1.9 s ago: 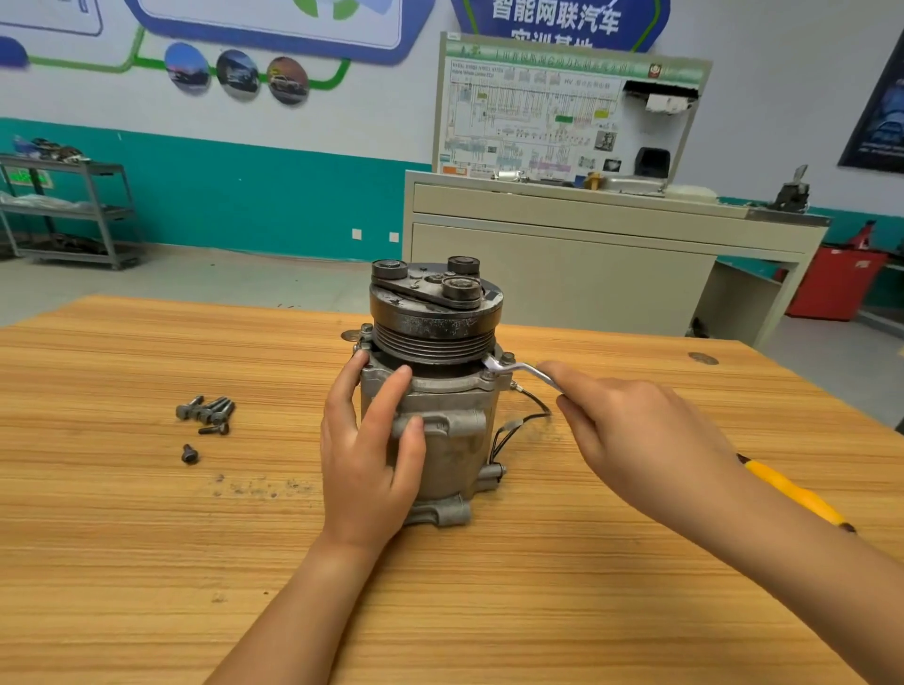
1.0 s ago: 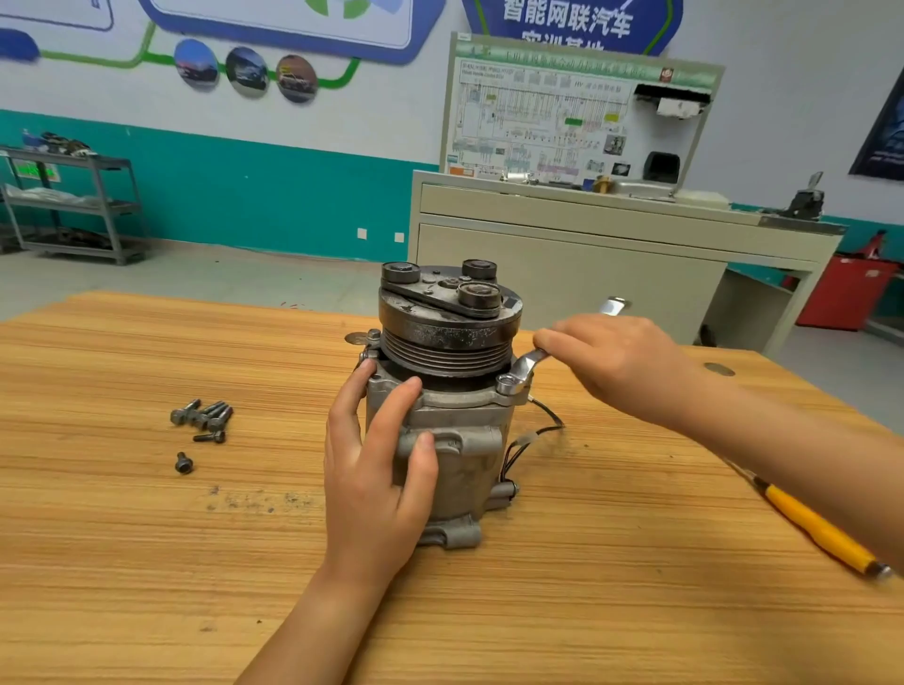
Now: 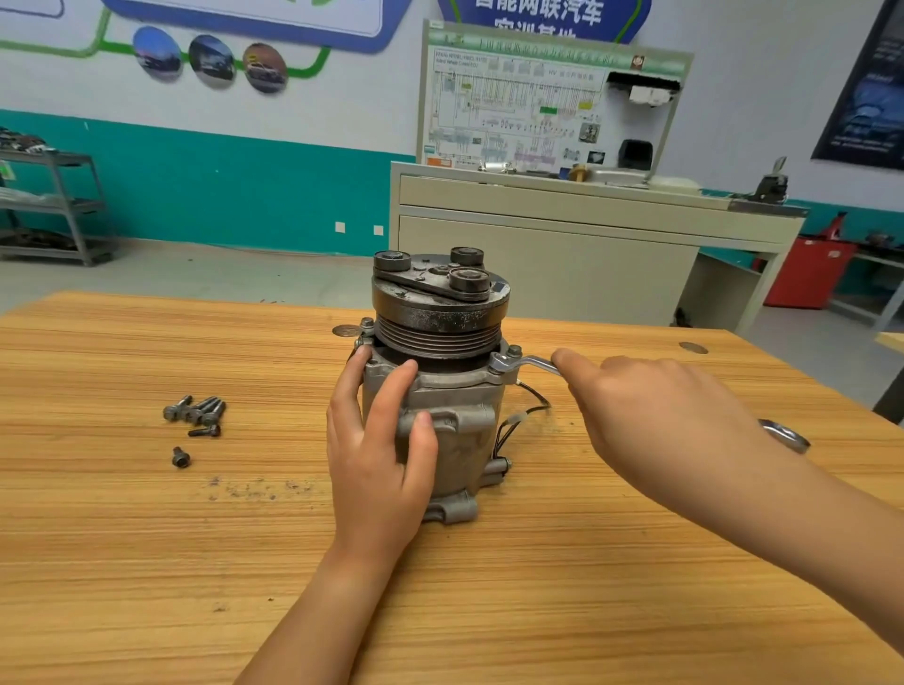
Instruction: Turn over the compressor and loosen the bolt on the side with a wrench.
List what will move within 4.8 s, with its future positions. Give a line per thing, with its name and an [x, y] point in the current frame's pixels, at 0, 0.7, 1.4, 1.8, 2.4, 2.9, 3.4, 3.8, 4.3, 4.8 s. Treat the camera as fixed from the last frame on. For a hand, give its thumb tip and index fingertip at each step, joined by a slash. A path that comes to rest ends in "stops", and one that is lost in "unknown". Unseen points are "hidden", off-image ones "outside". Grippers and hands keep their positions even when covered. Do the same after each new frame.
silver offset ring wrench: [542, 364] [523, 337] [551, 354] [526, 363] [532, 335] [591, 245] [539, 368] [542, 353] [541, 339] [552, 306]
right hand: [588, 382]/[548, 344] [579, 326]/[533, 312] [587, 370]/[542, 309] [588, 400]/[548, 319] [594, 326]/[532, 301] [614, 283]/[600, 233] [598, 395]/[546, 325] [566, 363]/[587, 356] [569, 338]/[565, 327] [557, 310]/[545, 283]

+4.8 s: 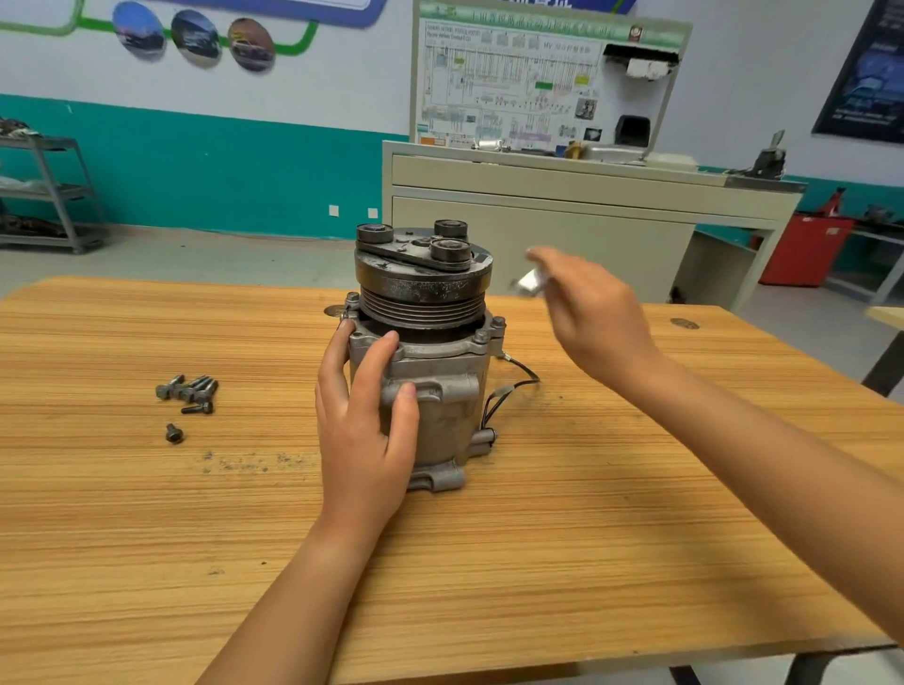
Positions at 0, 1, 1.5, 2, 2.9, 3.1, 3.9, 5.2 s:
silver offset ring wrench: [537, 278] [517, 331] [492, 311] [533, 339] [516, 305] [502, 311] [519, 333] [511, 314]
right hand: [541, 282]/[529, 255] [544, 346]/[550, 341] [520, 297]/[497, 292] [556, 361]/[523, 292] [559, 293]/[537, 289] [528, 313]/[522, 307] [574, 355]/[526, 283] [543, 315]/[511, 296]

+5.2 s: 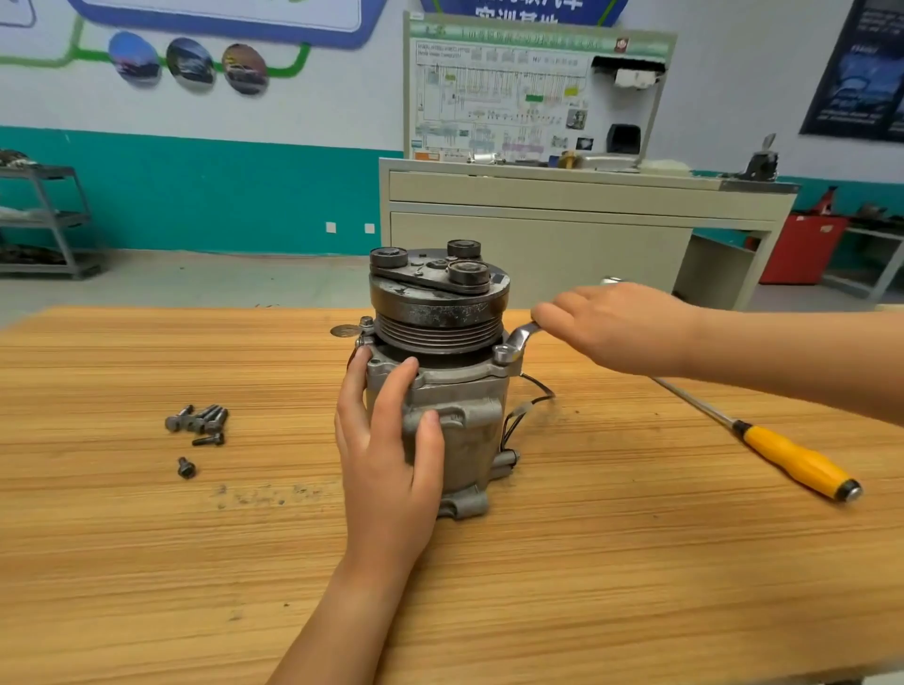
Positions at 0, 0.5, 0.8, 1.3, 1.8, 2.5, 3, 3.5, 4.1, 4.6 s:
silver offset ring wrench: [527, 331] [580, 294] [554, 350] [535, 349] [536, 350] [515, 317] [555, 349] [534, 349] [510, 322] [569, 347]
right hand: [559, 331]/[526, 312] [616, 335]/[594, 304] [582, 365]/[551, 334] [600, 369]/[547, 303] [595, 366]/[543, 316] [558, 310]/[530, 297] [585, 374]/[549, 304] [584, 368]/[557, 328] [551, 314]/[516, 306] [593, 368]/[559, 302]

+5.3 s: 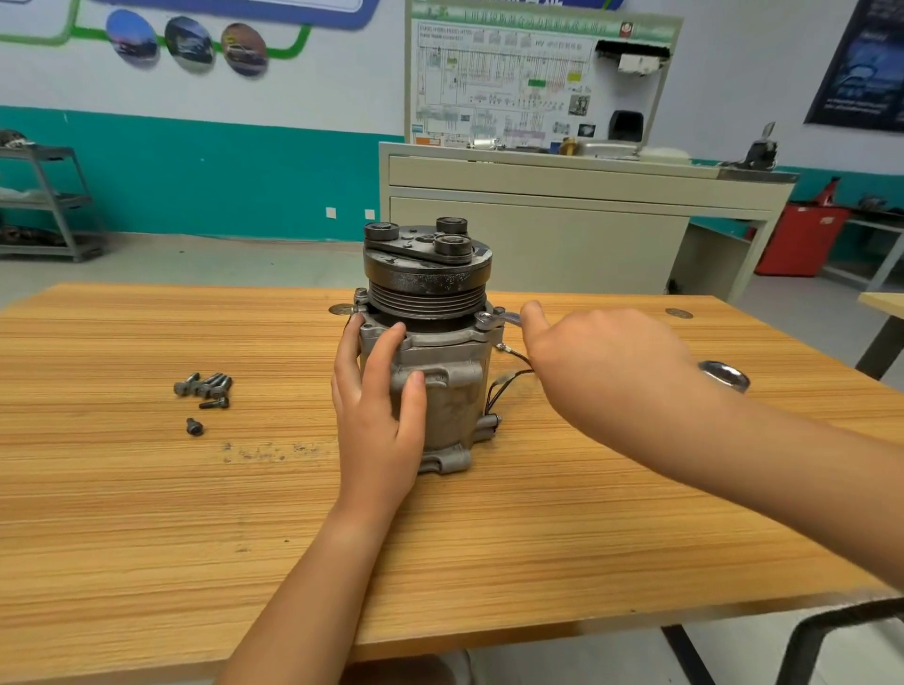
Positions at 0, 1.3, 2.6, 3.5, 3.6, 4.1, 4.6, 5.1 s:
silver offset ring wrench: [514, 318] [540, 317] [495, 296] [516, 322] [508, 322] [521, 298] [588, 182] [528, 325]
right hand: [578, 336]/[525, 269] [566, 334]/[536, 285] [538, 299]/[516, 287] [569, 347]/[538, 285] [547, 351]/[524, 282] [577, 302]/[535, 282] [574, 232]/[577, 172] [576, 346]/[532, 285]

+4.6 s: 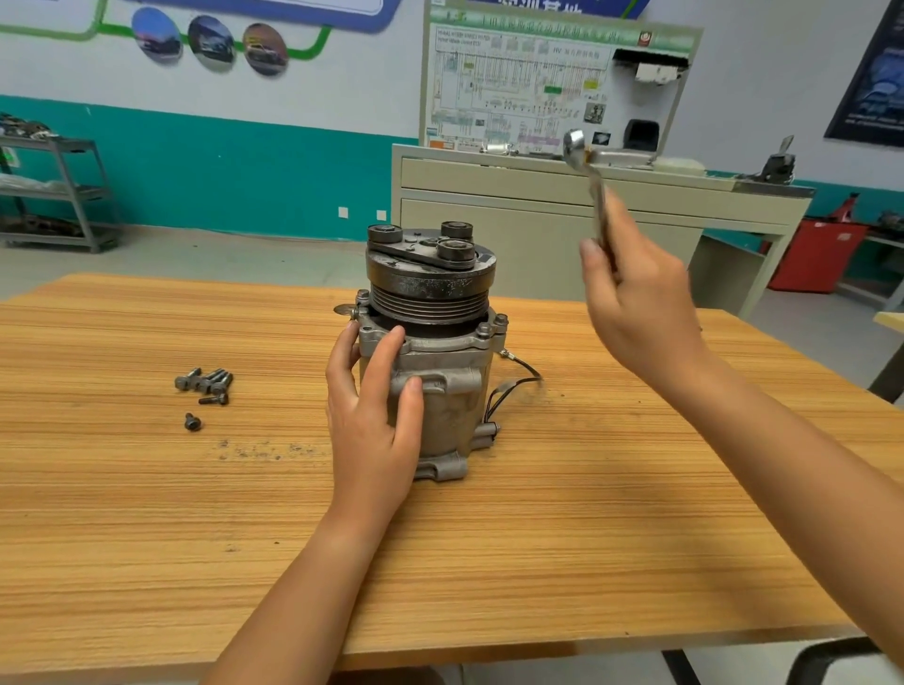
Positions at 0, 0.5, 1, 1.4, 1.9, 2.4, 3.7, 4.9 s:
silver offset ring wrench: [596, 191] [530, 334] [513, 323] [518, 304] [559, 257] [517, 329] [586, 253] [522, 302]
right hand: [579, 241]/[585, 180] [577, 357]/[536, 293] [551, 334]/[512, 287] [578, 303]/[544, 288] [586, 292]/[561, 237] [576, 369]/[544, 296] [587, 287]/[577, 249] [567, 298]/[541, 291]

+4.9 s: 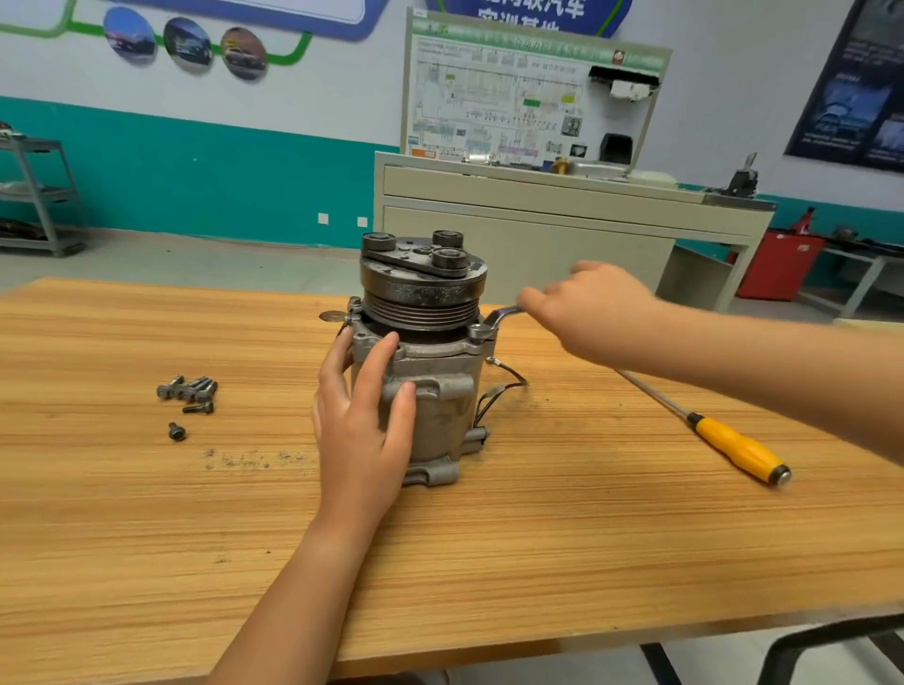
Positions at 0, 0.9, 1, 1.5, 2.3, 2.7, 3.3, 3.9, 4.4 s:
silver offset ring wrench: [510, 309] [524, 338] [519, 337] [512, 319] [565, 290] [524, 336] [512, 330] [501, 331] [508, 328]
right hand: [554, 306]/[528, 298] [568, 361]/[531, 298] [570, 362]/[530, 315] [543, 329]/[527, 315] [585, 317]/[562, 286] [586, 353]/[541, 320] [582, 349]/[527, 290] [565, 349]/[497, 292] [580, 340]/[501, 280]

